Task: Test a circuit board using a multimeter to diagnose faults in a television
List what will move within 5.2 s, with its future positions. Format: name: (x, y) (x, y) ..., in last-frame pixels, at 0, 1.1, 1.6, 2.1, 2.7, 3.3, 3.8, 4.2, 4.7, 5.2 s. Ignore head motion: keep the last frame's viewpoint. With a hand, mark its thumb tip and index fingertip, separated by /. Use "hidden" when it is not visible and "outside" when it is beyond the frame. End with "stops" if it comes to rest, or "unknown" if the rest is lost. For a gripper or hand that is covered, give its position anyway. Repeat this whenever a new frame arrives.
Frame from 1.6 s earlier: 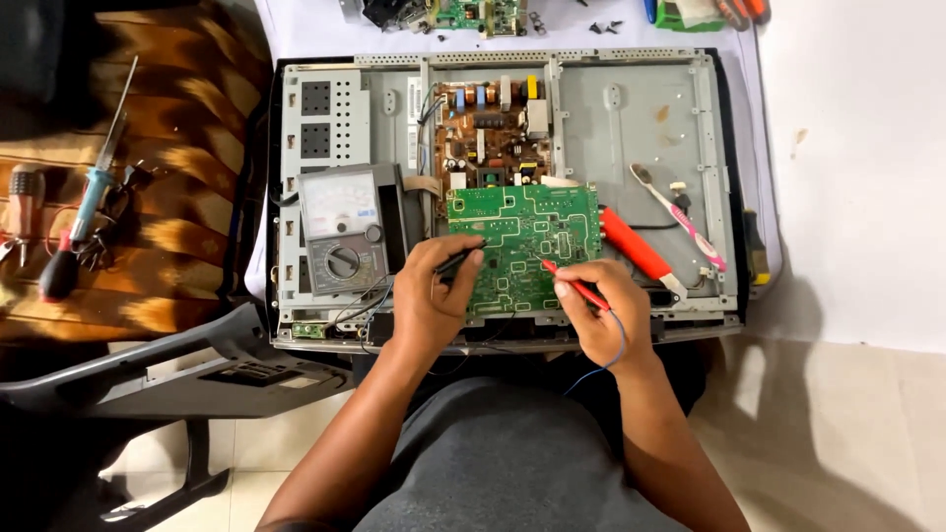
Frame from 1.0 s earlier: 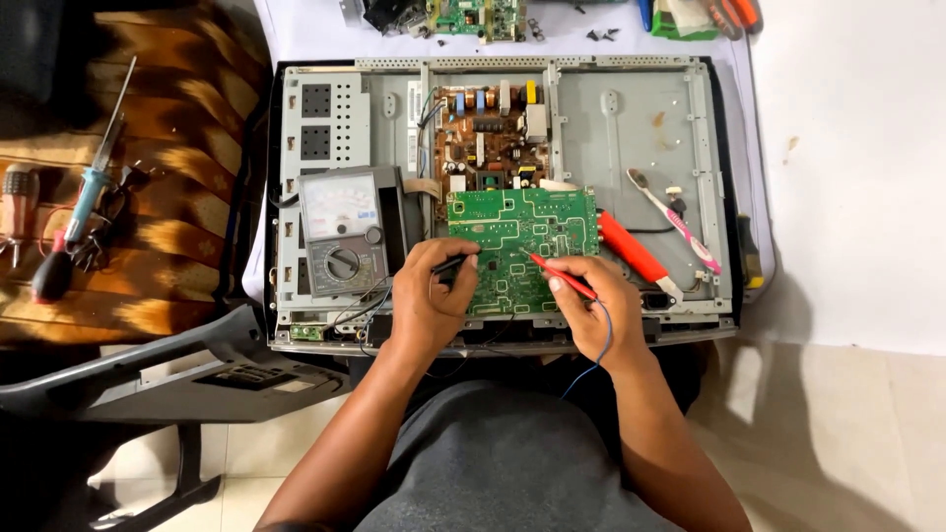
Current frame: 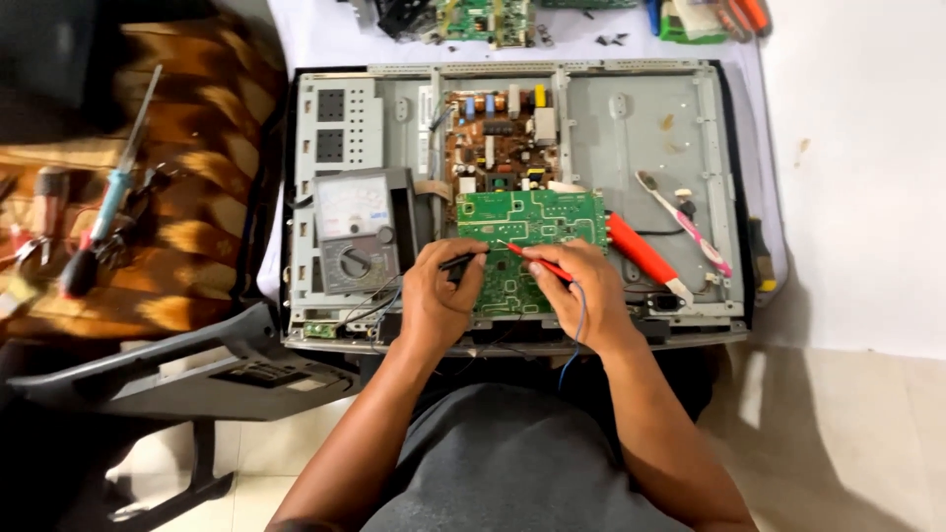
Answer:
left hand: (483, 260)/(483, 249) (479, 254)/(482, 244) (485, 259)/(482, 248) (489, 260)/(487, 248) (485, 260)/(486, 247) (488, 255)/(486, 242) (467, 255)/(475, 240) (461, 256)/(464, 246) stops
right hand: (535, 267)/(527, 253) (531, 275)/(523, 262) (528, 282)/(520, 270) (526, 284)/(519, 272) (527, 286)/(517, 274) (524, 287)/(517, 273) (525, 279)/(521, 264) (526, 279)/(518, 264) (520, 273)/(509, 258) (520, 269)/(508, 255)

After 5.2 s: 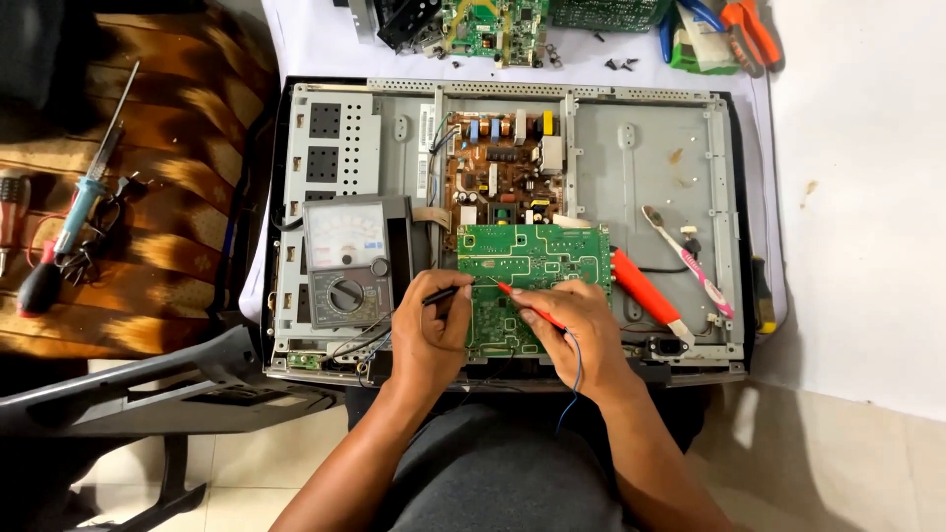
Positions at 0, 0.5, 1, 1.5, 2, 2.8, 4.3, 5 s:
red multimeter probe: (532, 306) (536, 309) (536, 311) (536, 312) (537, 314) (569, 314) stops
right hand: (524, 311)/(513, 295) (526, 312)/(514, 296) (527, 315)/(517, 299) (526, 316)/(515, 296) (526, 319)/(518, 299) (550, 309)/(549, 297) (548, 305)/(542, 294) (547, 313)/(545, 304)

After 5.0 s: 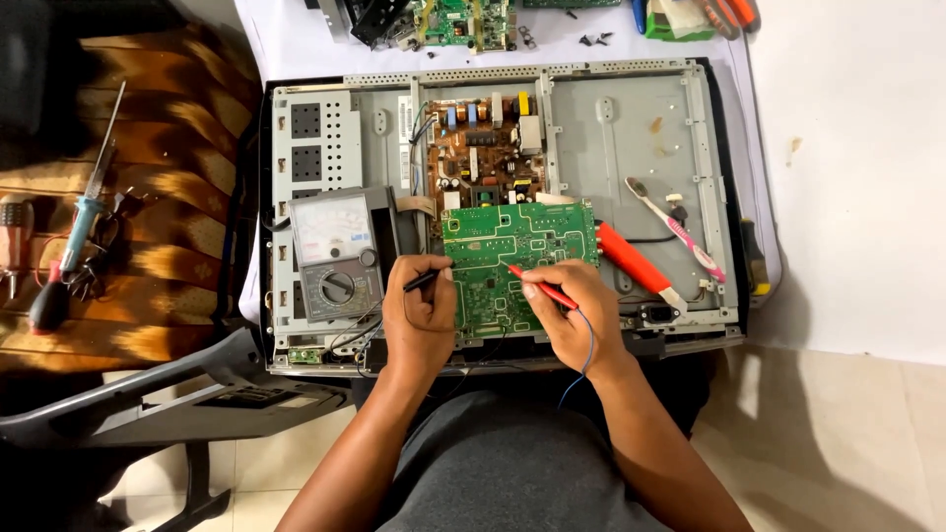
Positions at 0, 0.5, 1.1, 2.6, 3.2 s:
red multimeter probe: (544, 287) (533, 291) (521, 286) stops
right hand: (528, 289)/(526, 280) (523, 294)/(512, 279) (517, 289)/(504, 272) stops

